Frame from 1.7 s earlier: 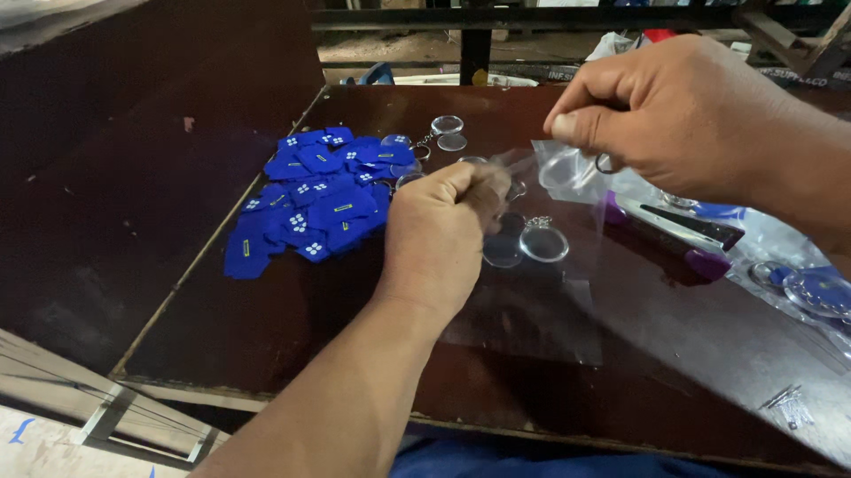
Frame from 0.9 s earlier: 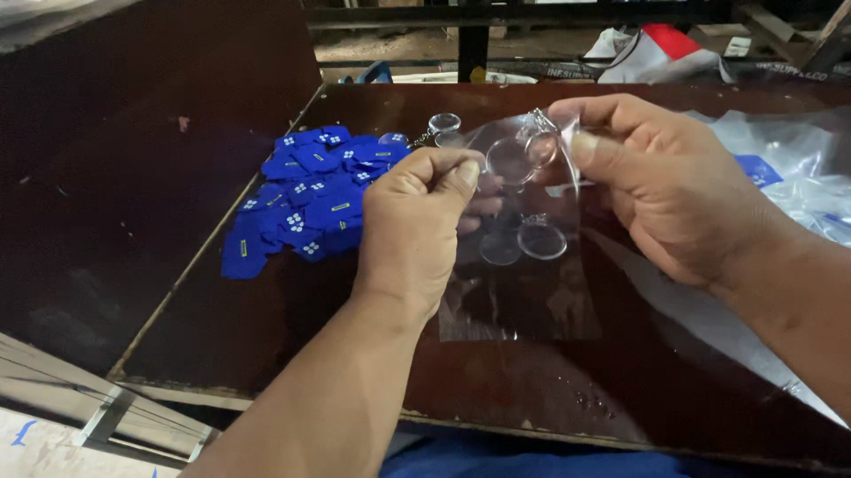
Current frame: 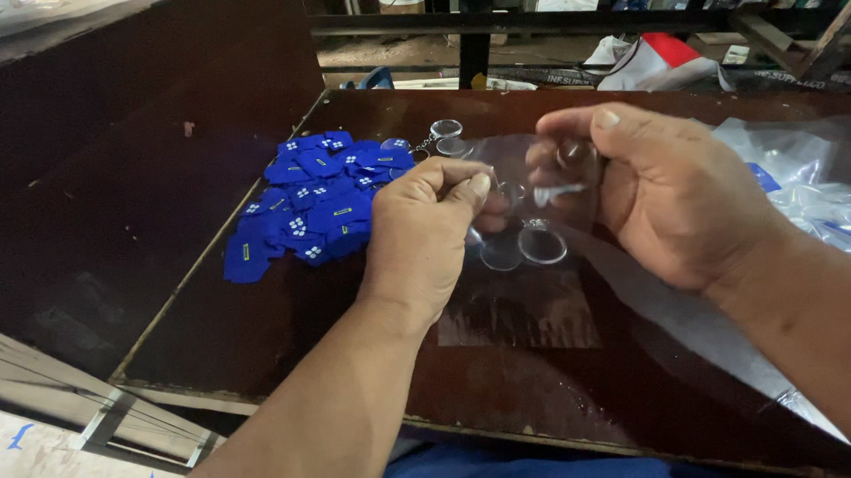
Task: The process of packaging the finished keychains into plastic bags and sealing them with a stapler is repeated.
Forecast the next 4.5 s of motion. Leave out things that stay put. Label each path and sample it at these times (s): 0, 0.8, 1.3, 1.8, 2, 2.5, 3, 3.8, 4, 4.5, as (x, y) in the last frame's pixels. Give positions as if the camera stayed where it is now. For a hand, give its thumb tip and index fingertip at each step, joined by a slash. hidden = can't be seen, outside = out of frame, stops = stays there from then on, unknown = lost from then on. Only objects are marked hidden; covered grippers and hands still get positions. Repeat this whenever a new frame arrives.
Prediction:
clear plastic bag: (521, 246) (516, 257) (515, 262) (523, 249) (521, 246) (520, 249) (520, 252) (523, 245) (524, 240) (537, 215)
clear round keychain: (572, 157) (558, 157) (570, 156) (605, 114) (611, 121) (570, 111) (543, 167) (541, 165) (551, 210) (562, 174)
left hand: (487, 179)/(495, 178) (492, 178)/(496, 179) (493, 183)/(497, 184) (478, 189)/(488, 185) (478, 179)/(483, 193) (500, 189)/(507, 194) (502, 187)/(509, 202) (504, 183)/(516, 181) (498, 180)/(511, 170) (487, 179)/(496, 168)
right hand: (595, 123)/(544, 132) (565, 146)/(547, 126) (580, 132)/(557, 114) (634, 90)/(612, 71) (613, 104)/(608, 96) (565, 90)/(584, 90) (537, 152)/(531, 164) (552, 129)/(528, 143) (562, 126)/(529, 121) (560, 167)/(562, 137)

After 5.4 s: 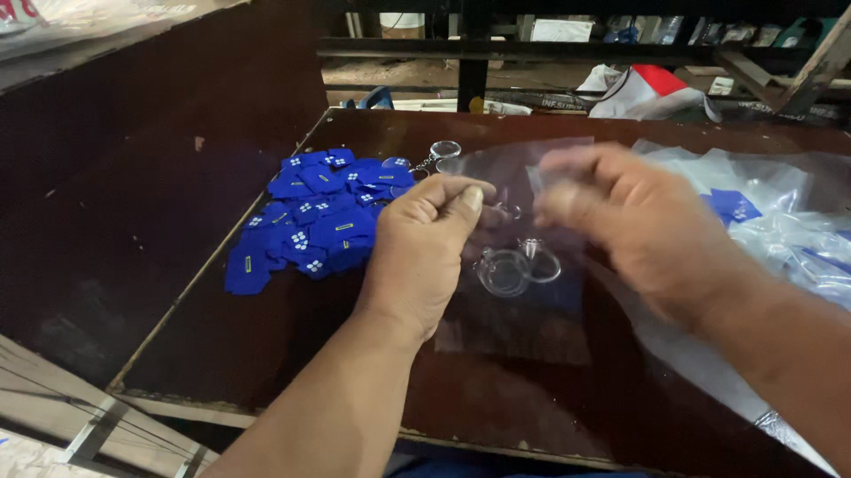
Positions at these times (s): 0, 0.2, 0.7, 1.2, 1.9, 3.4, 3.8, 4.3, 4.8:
clear plastic bag: (516, 252) (523, 207) (529, 129) (498, 130) (499, 143) (480, 244) (421, 260) (397, 260) (412, 255)
clear round keychain: (503, 272) (528, 240) (521, 194) (478, 144) (489, 178) (478, 311) (425, 327) (419, 319) (426, 317)
left hand: (478, 195)/(494, 193) (454, 175)/(468, 166) (559, 220)/(541, 268) (765, 340)/(776, 345) (681, 255)/(662, 282) (438, 190)/(447, 202) (368, 212)/(383, 202) (361, 212)/(373, 205) (362, 212)/(382, 198)
right hand: (554, 199)/(538, 174) (596, 162)/(575, 173) (585, 76)/(578, 87) (533, 99)/(534, 95) (534, 92)/(541, 91) (551, 237)/(523, 213) (513, 252)/(500, 215) (431, 271)/(423, 220) (440, 254)/(447, 207)

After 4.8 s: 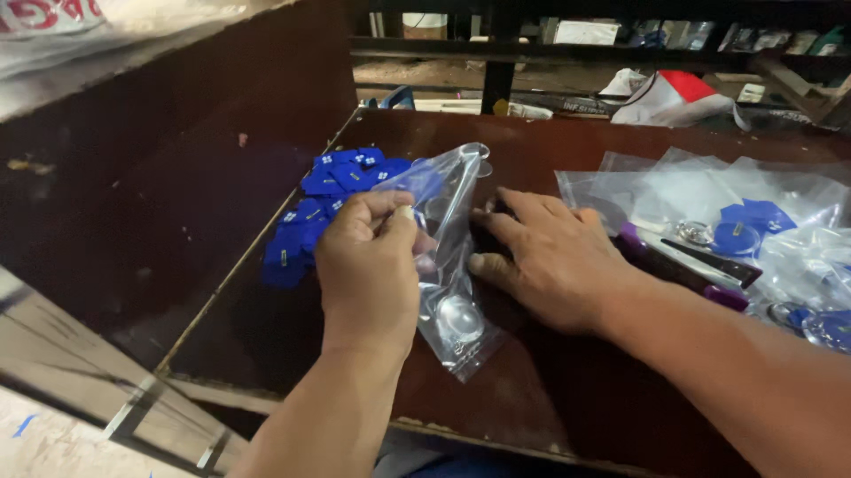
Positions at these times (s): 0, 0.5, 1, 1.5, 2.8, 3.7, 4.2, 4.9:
clear plastic bag: (445, 259) (453, 266) (440, 249) (461, 291) (486, 290) (526, 351) (491, 360) (508, 359)
clear round keychain: (457, 320) (472, 327) (452, 312) (457, 344) (481, 351) (514, 406) (488, 419) (496, 423)
clear round keychain: (504, 208) (512, 216) (519, 225) hidden (559, 229) stops
left hand: (400, 215)/(418, 202) (416, 222)/(436, 215) (380, 214)/(392, 200) (422, 251)/(438, 243) (428, 242)/(441, 228) (515, 266)/(522, 283) (486, 279)/(490, 294) (496, 274)/(502, 294)
right hand: (470, 259)/(476, 213) (516, 241)/(501, 210) (545, 221)/(540, 202) (453, 281)/(448, 243) (555, 189)/(541, 170) (539, 210)/(529, 189) (446, 239)/(461, 233) (506, 207)/(499, 197)

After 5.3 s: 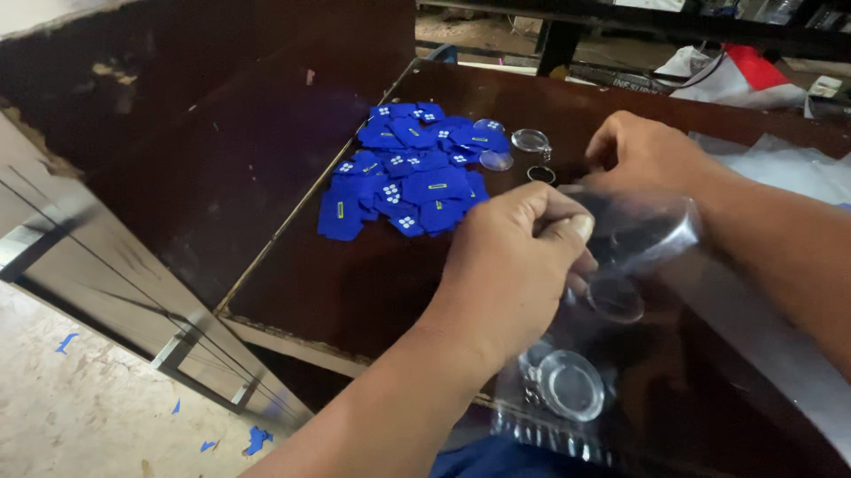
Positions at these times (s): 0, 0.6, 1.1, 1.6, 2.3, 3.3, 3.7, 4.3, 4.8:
clear plastic bag: (585, 325) (616, 246) (647, 261) (638, 256) (639, 292) (630, 259) stops
clear round keychain: (569, 384) (595, 314) (619, 330) (603, 318) (596, 349) (589, 312) stops
clear plastic disc: hidden (684, 195) (688, 237) (677, 234) (717, 181) (708, 123) (696, 115) (711, 131) (742, 106)
left hand: (580, 224)/(587, 240) (568, 181)/(581, 165) (584, 186)/(597, 184) (587, 184)/(595, 192) (623, 210)/(619, 230) (607, 172)/(609, 193) (602, 158)/(603, 197) (598, 157)/(611, 180) (600, 172)/(607, 186)
right hand: (573, 183)/(593, 167) (690, 195)/(694, 196) (684, 227)/(692, 233) (673, 230)/(677, 232) (720, 175)/(720, 185) (715, 111)/(713, 126) (708, 104)/(698, 122) (731, 116)/(713, 134) (755, 93)/(736, 122)

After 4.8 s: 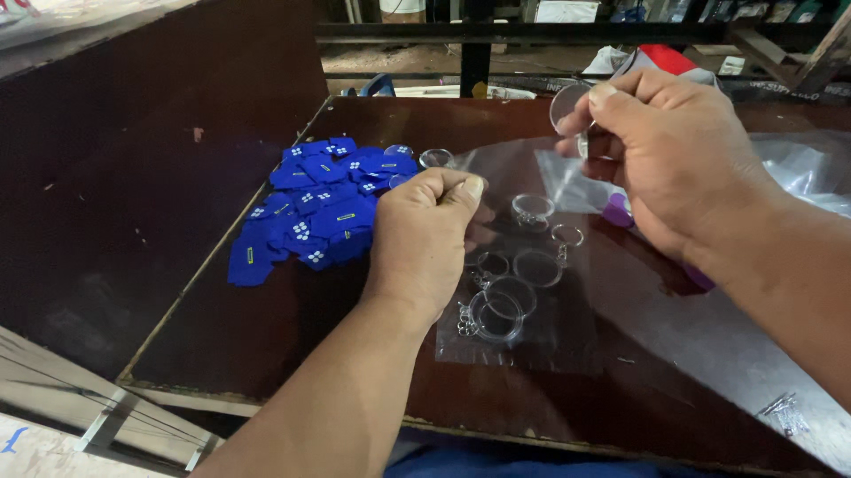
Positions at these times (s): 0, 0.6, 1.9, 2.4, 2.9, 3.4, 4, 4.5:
clear plastic bag: (519, 255) (519, 259) (519, 263) (525, 248) (519, 151) (569, 180) (565, 189) (565, 192)
clear round keychain: (493, 316) (495, 317) (498, 316) (506, 304) (507, 240) (553, 246) (542, 249) (543, 250)
clear plastic disc: (573, 110) (540, 150) (532, 180) (519, 251) hidden hidden (594, 251) (595, 253)
left hand: (480, 182)/(489, 194) (486, 187)/(487, 198) (487, 182)/(495, 192) (481, 173)/(488, 174) (490, 191)/(494, 195) (498, 182)/(469, 141) (298, 213)/(321, 206) (374, 214)/(342, 210)
right hand: (588, 96)/(575, 124) (553, 131)/(545, 148) (536, 145)/(531, 176) (545, 139)/(539, 144) (603, 63)/(577, 73) (595, 191)/(588, 194) (595, 196)/(590, 199) (594, 199)/(589, 201)

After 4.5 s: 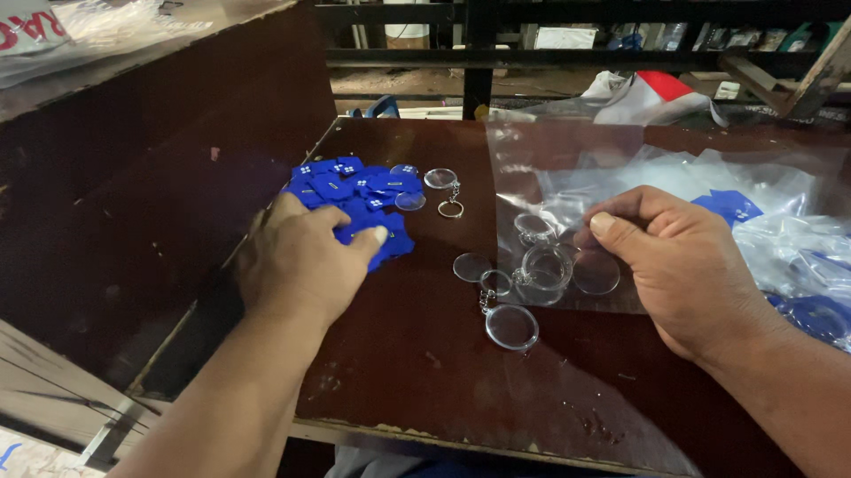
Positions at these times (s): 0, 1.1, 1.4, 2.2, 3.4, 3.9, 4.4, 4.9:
clear plastic bag: (566, 212) (564, 217) (563, 217) (556, 255) (522, 276) (520, 286) (519, 283) (522, 295)
clear round keychain: (545, 268) (546, 271) (546, 270) (547, 294) (498, 332) (500, 340) (500, 336) (501, 347)
clear plastic disc: (596, 271) (596, 273) (596, 273) (588, 285) (551, 348) (553, 353) (551, 347) (554, 353)
blue fabric piece: hidden hidden hidden (550, 209) (571, 229) (612, 197) (606, 169) (601, 130)
left hand: (381, 231)/(350, 227) (342, 216)/(336, 221) (343, 216)/(350, 211) (491, 248)/(541, 219) (490, 210)/(498, 222) (485, 220)/(495, 227) (478, 203)/(489, 218) (475, 223)/(477, 201)
right hand: (594, 219)/(589, 221) (596, 222)/(591, 222) (595, 222)/(590, 224) (581, 235)/(571, 229) (595, 219)/(572, 232) (609, 213)/(613, 188) (621, 175)/(632, 164) (623, 146)/(627, 147)

